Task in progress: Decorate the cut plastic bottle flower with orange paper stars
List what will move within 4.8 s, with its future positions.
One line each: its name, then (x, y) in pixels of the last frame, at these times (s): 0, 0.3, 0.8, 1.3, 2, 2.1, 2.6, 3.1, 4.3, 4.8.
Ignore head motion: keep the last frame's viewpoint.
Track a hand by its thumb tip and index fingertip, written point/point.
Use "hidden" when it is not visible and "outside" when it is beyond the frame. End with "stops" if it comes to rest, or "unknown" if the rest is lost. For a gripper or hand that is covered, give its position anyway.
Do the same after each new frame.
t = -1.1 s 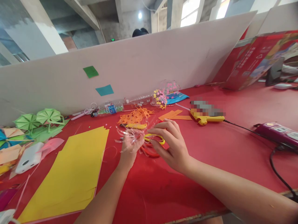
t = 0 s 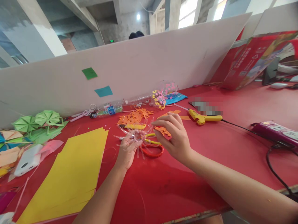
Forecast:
right hand: (158, 129)/(152, 127) (156, 130)/(151, 129) (157, 132)/(152, 134) (154, 133)/(150, 130) (153, 133)/(148, 130) (153, 133)/(148, 130) (153, 133)/(146, 135) (153, 135)/(147, 137) (155, 136)/(148, 135) (154, 135)/(152, 137)

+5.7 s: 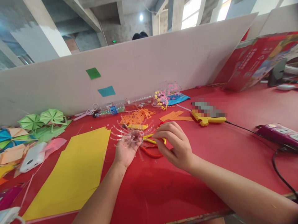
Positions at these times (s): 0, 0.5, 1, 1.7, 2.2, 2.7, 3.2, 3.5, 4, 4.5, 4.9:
right hand: (159, 139)/(153, 140) (147, 146)/(145, 144) (155, 139)/(150, 140) (148, 143)/(147, 144) (149, 143)/(146, 142) (149, 143)/(144, 144) (150, 143)/(146, 144) (151, 142)/(149, 143) (152, 145)/(147, 145) (148, 146)/(145, 145) (147, 144)/(144, 145)

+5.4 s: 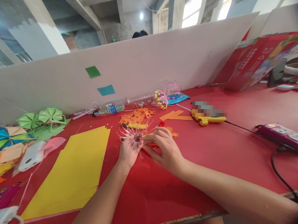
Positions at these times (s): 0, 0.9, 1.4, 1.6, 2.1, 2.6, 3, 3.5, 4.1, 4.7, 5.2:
right hand: (146, 144)/(143, 143) (146, 145)/(142, 145) (148, 143)/(145, 148) (148, 145)/(145, 150) (149, 148)/(146, 150) (150, 145)/(145, 145) (148, 146)/(143, 144) (147, 146)/(148, 147) (146, 146)/(144, 141) (154, 138)/(149, 135) (153, 144)/(148, 146)

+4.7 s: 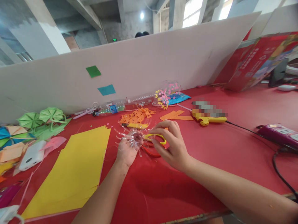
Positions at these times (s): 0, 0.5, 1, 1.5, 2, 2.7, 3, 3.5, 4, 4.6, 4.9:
left hand: (134, 136)/(136, 132) (134, 135)/(135, 131) (135, 136)/(135, 132) (135, 135)/(136, 131) (135, 136)/(136, 131) (135, 136)/(135, 132) (134, 135)/(134, 131) (135, 137)/(135, 132) (141, 141)/(138, 135) stops
right hand: (155, 138)/(150, 135) (154, 144)/(149, 146) (149, 143)/(148, 146) (149, 143)/(144, 145) (149, 142)/(148, 147) (150, 142)/(147, 143) (151, 144)/(149, 142) (148, 144)/(149, 146) (154, 135)/(154, 138) (156, 132)/(156, 135) (157, 132)/(156, 134)

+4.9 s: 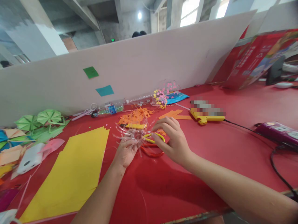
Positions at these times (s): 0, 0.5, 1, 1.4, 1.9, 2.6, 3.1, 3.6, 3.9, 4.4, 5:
left hand: (139, 140)/(135, 131) (137, 141)/(131, 129) (137, 141)/(132, 132) (137, 141)/(132, 133) (135, 141)/(131, 134) (135, 141)/(132, 133) (136, 141)/(131, 133) (136, 141)/(131, 132) (136, 141)/(131, 132) (136, 141)/(132, 131) (134, 141)/(129, 135)
right hand: (154, 132)/(154, 134) (155, 139)/(148, 140) (148, 138)/(149, 143) (148, 139)/(149, 143) (159, 137)/(157, 139) (158, 135)/(155, 137) (153, 139)/(151, 141) (150, 139)/(146, 135) (149, 141)/(143, 141) (149, 141)/(145, 143) (157, 134)/(152, 132)

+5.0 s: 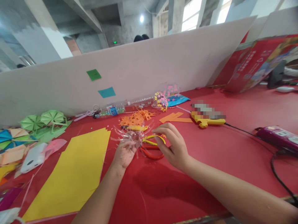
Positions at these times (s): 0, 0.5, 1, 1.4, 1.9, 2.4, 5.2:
clear cut plastic bottle flower: (133, 138) (135, 138) (134, 135) (128, 140) (128, 151) (138, 147) (133, 160)
left hand: (135, 142)/(130, 137) (136, 141)/(131, 134) (132, 137)/(130, 133) (129, 139)/(126, 135) (129, 139)/(126, 132) (139, 143)/(135, 137) unknown
right hand: (158, 136)/(152, 135) (153, 135)/(153, 126) (151, 142)/(148, 136) (156, 143)/(151, 130) (155, 149)/(142, 142) (148, 142)/(144, 128) unknown

